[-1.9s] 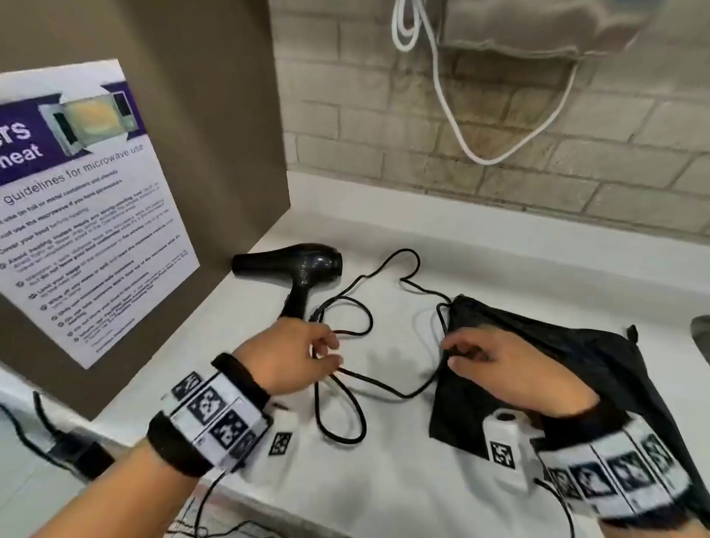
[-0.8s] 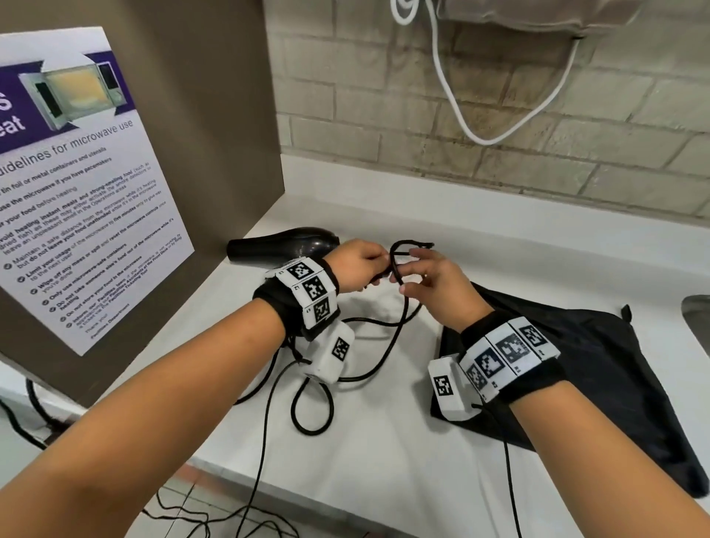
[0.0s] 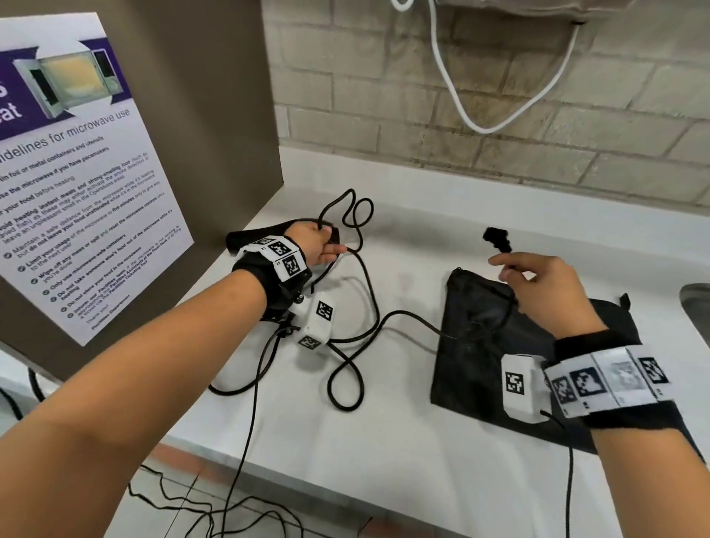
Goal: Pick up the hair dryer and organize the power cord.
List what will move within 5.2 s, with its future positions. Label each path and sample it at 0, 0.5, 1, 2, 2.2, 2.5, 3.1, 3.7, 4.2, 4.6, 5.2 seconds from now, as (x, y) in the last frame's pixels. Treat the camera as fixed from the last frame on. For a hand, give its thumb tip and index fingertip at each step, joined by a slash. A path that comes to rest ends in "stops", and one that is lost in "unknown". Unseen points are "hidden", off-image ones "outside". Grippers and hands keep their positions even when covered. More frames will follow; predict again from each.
black hair dryer: (272, 234) (272, 234) (272, 234) (272, 234) (272, 234) (272, 234) (272, 234) (272, 234) (292, 240) (287, 238) (298, 259)
black power cord with plug: (372, 300) (385, 312) (362, 294) (391, 240) (399, 237) (396, 236) (453, 227) (394, 271) (407, 256) (393, 259) (374, 273)
left hand: (329, 227)/(333, 229) (412, 296)/(430, 285) (372, 180)/(384, 207) (383, 86)/(396, 98) (390, 142)/(399, 156) (384, 159)/(393, 186) (415, 226)/(408, 242) (351, 280)/(364, 276) (299, 308)/(305, 277) (322, 289)/(319, 265) (287, 257)/(315, 237)
right hand: (506, 267)/(487, 260) (415, 255)/(418, 249) (432, 269)/(434, 263) (493, 304)/(501, 316) (473, 271)/(478, 255) (452, 260)/(449, 259) (520, 248)/(538, 217) (401, 281)/(393, 284) (323, 328)/(328, 321) (323, 317)/(316, 290) (352, 251)/(345, 254)

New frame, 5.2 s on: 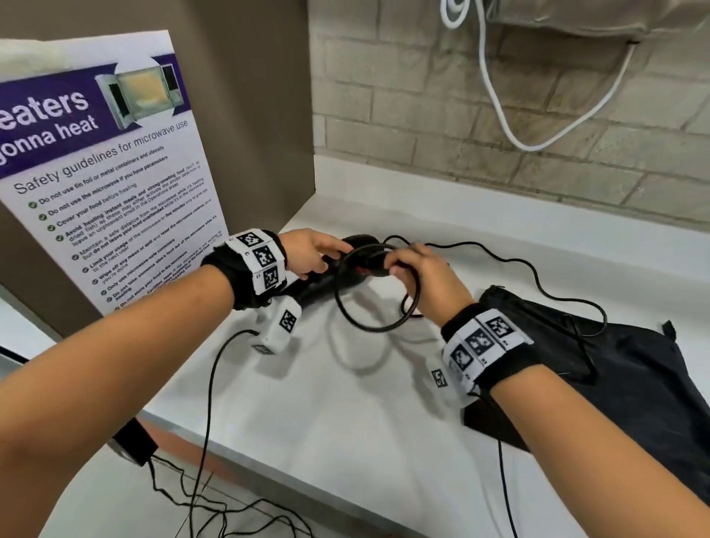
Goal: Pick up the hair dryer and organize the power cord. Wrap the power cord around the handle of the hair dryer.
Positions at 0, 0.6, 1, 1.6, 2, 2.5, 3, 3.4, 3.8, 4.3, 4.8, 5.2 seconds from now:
black hair dryer: (338, 272) (385, 301) (417, 288) (398, 319) (407, 300) (394, 302) (404, 306) (401, 295) (404, 292) stops
black power cord with plug: (410, 288) (423, 240) (428, 221) (375, 214) (384, 222) (396, 252) (390, 187) (386, 184) (411, 201) (400, 208) (397, 204) (394, 206)
left hand: (324, 268)/(352, 249) (393, 279)/(387, 244) (392, 148)/(427, 177) (361, 125)/(387, 125) (397, 205)/(412, 188) (340, 134)/(351, 149) (371, 111)/(426, 180) (375, 110)/(413, 191) (404, 141)/(412, 176) (402, 139)/(397, 178) (387, 151)/(400, 172) (388, 139)/(395, 170)
right hand: (392, 266)/(384, 269) (447, 213)/(445, 201) (463, 199)/(444, 198) (369, 238)/(372, 218) (380, 230)/(381, 215) (433, 298)/(421, 286) (419, 153)/(394, 150) (401, 147)/(385, 157) (441, 154)/(421, 157) (418, 157)/(414, 160) (415, 156)/(406, 157) (412, 185)/(411, 163)

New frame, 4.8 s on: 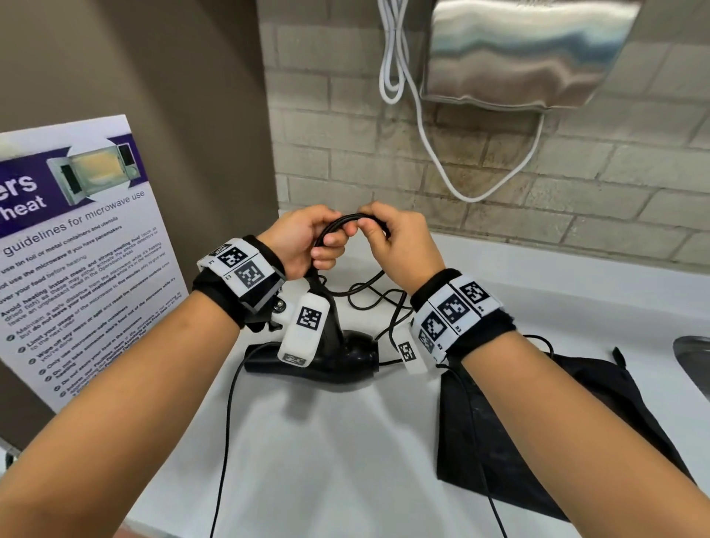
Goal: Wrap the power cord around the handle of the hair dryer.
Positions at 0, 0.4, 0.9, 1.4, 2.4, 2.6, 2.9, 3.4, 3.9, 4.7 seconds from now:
black hair dryer: (332, 356) (335, 355) (328, 353) (334, 357) (340, 357) (337, 357) (337, 356) (348, 360) (354, 360) (339, 351)
black power cord with plug: (353, 257) (351, 258) (342, 255) (337, 257) (355, 259) (352, 257) (350, 259) (359, 257) (370, 273) (354, 254)
left hand: (337, 211)/(349, 231) (337, 201)/(344, 230) (319, 208)/(354, 213) (346, 199)/(356, 205) (355, 216)/(371, 235) (347, 196)/(376, 234) (351, 196)/(365, 243) (346, 198)/(367, 235) (384, 218)/(380, 243) (337, 208)/(366, 215)
right hand: (362, 215)/(356, 216) (364, 240)/(363, 220) (348, 329)/(346, 305) (362, 315)/(346, 302) (379, 229)/(367, 238) (384, 229)/(362, 217) (373, 220)/(371, 239) (388, 242)/(375, 212) (391, 234)/(390, 242) (386, 306)/(385, 305)

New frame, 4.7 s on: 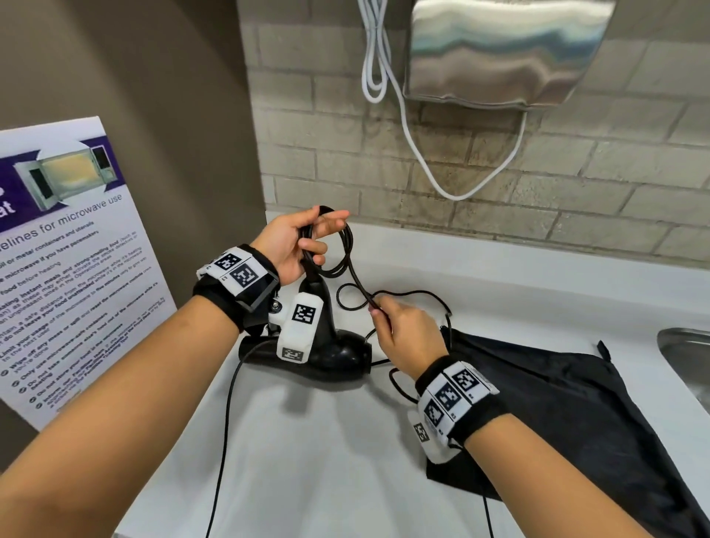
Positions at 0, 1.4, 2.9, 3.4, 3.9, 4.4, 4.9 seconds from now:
black hair dryer: (325, 353) (338, 356) (352, 360) (355, 362) stops
black power cord with plug: (338, 255) (362, 265) (359, 264) (366, 266) (381, 275) (378, 275) (390, 274)
left hand: (320, 209)/(350, 215) (361, 241)/(368, 249) (346, 204)/(364, 247) (352, 213)/(358, 250) (352, 215)/(357, 254) (340, 207)/(353, 249) (347, 208)/(359, 250)
right hand: (372, 306)/(371, 305) (382, 223)/(372, 246) (377, 234)/(374, 244) (380, 240)/(374, 241) (473, 344)/(449, 340) (416, 348)/(407, 356) (393, 300)/(400, 296)

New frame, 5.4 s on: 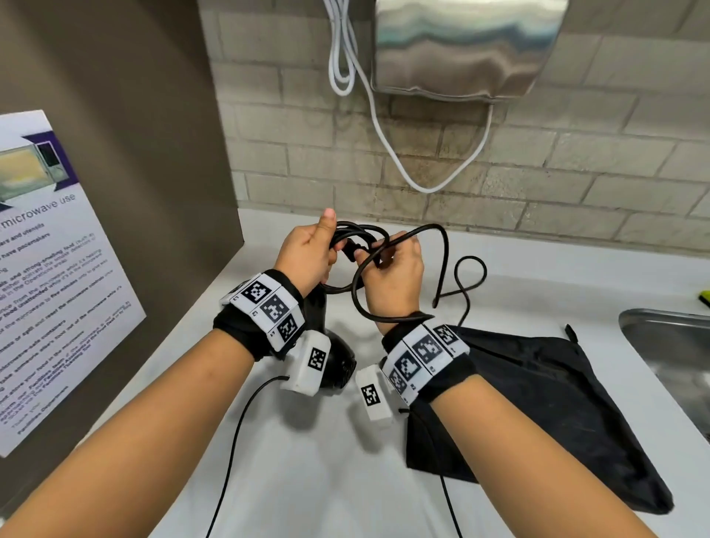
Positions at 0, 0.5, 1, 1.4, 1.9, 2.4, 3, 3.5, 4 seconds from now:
black hair dryer: (335, 361) (332, 358) (318, 354) (316, 356) (325, 354) (329, 315) (323, 320) (318, 324) (318, 329)
black power cord with plug: (366, 261) (364, 262) (328, 257) (331, 264) (348, 254) (340, 220) (322, 230) (325, 240) (335, 249)
left hand: (330, 205)/(340, 250) (315, 202)/(327, 243) (272, 199)/(292, 237) (284, 205)/(299, 245) (307, 194)/(316, 231) (282, 150)/(299, 189) (279, 152)/(293, 192) (291, 169)/(303, 207) (310, 181)/(314, 216)
right hand: (361, 251)/(375, 241) (351, 276)/(347, 276) (375, 344)/(369, 337) (322, 287)/(314, 273) (331, 278)/(321, 272) (345, 295)/(332, 298) (326, 253)/(316, 223) (322, 256)/(310, 237) (352, 248)/(346, 242)

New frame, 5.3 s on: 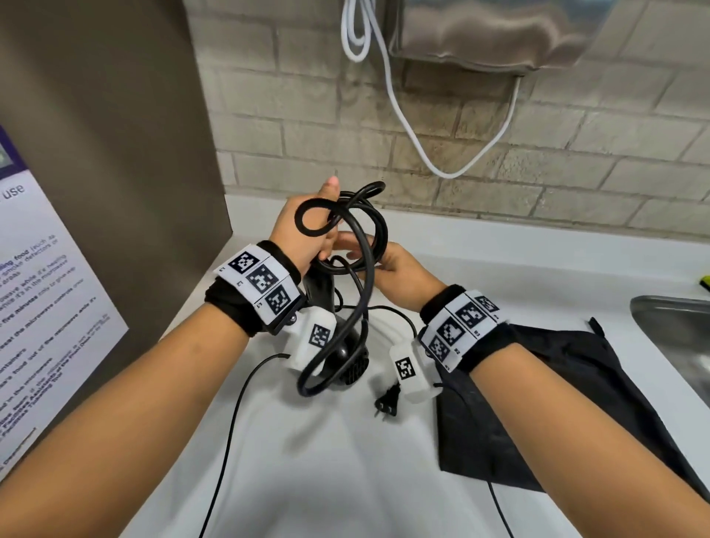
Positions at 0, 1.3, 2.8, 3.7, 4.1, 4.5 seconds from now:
black hair dryer: (342, 352) (347, 353) (349, 353) (348, 352) (354, 348) (357, 348)
black power cord with plug: (357, 244) (368, 238) (368, 244) (375, 245) stops
left hand: (334, 175)/(334, 218) (352, 182)/(359, 218) (379, 208)/(372, 201) (371, 198)/(367, 201) (369, 197)/(371, 199) (361, 192)/(367, 197)
right hand: (351, 271)/(334, 234) (393, 260)/(381, 259) (394, 203)/(380, 218) (381, 212)/(393, 212) (380, 207)/(388, 207) (373, 207)/(392, 212)

